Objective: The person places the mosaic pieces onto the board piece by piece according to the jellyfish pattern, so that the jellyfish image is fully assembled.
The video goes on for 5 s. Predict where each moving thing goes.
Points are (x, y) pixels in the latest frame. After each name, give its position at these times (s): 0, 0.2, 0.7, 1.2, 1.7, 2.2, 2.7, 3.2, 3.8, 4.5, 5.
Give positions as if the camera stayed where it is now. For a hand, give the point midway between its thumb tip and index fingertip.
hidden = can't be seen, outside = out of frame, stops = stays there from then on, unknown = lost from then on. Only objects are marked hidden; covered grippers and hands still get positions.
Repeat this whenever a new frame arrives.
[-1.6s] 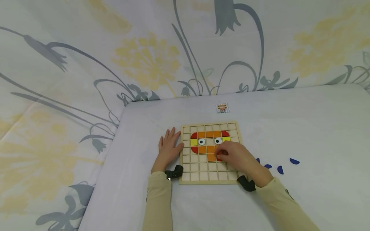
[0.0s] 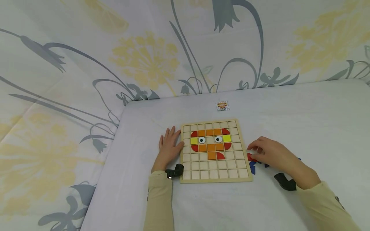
red quarter-circle tile: (250, 157) (250, 157) (252, 156) (245, 152) (220, 153) (206, 154) (204, 156) stops
right hand: (250, 154) (250, 157) (250, 156) (243, 154) (221, 152) (207, 152) (204, 154) (203, 157) (203, 154) (220, 141) (240, 146)

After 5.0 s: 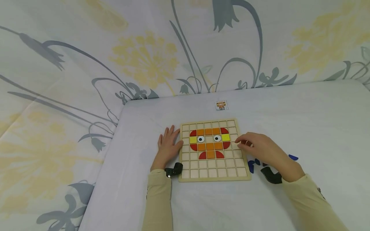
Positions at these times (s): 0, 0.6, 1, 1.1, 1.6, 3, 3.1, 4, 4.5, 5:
blue semicircle tile: (257, 162) (257, 161) (258, 159) (258, 158) (258, 153) (213, 159) (210, 159) (204, 164) stops
right hand: (239, 145) (257, 161) (257, 160) (257, 159) (255, 156) (212, 157) (210, 158) (202, 161) (203, 158) (223, 156)

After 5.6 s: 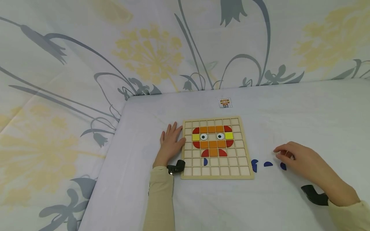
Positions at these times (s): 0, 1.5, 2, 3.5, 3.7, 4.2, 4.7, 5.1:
blue semicircle tile: hidden (279, 153) (235, 155) (206, 171) stops
right hand: (276, 154) (278, 154) (234, 155) (206, 169) (208, 167) (229, 160) (264, 157) (280, 161)

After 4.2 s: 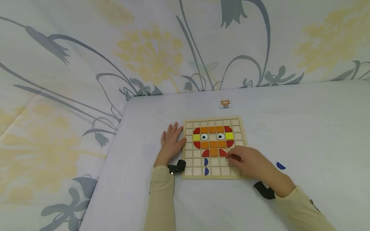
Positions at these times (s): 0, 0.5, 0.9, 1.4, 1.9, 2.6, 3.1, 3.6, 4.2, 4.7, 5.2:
blue semicircle tile: (280, 166) (280, 166) (280, 166) (281, 163) (279, 160) (235, 160) (216, 160) stops
right hand: (229, 160) (264, 157) (280, 161) (278, 164) (278, 161) (234, 159) (215, 159) (214, 160) (214, 160) (229, 158) (257, 157)

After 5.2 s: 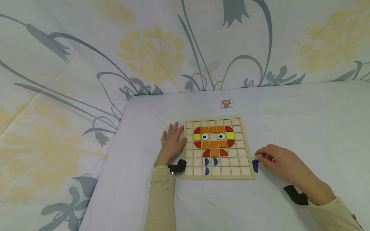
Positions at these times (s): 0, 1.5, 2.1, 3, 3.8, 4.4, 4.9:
blue semicircle tile: hidden (258, 156) (238, 157) (217, 169) stops
right hand: (258, 157) (255, 157) (235, 158) (217, 167) (216, 170) (220, 166) (244, 162)

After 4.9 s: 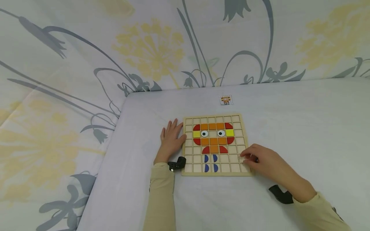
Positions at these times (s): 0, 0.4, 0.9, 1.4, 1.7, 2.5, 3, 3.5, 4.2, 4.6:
blue semicircle tile: (255, 159) (255, 159) (255, 159) (257, 156) (253, 154) (227, 159) stops
right hand: (243, 160) (255, 158) (256, 160) (255, 158) (250, 156) (226, 158) (223, 158) (223, 158) (233, 156) (248, 155)

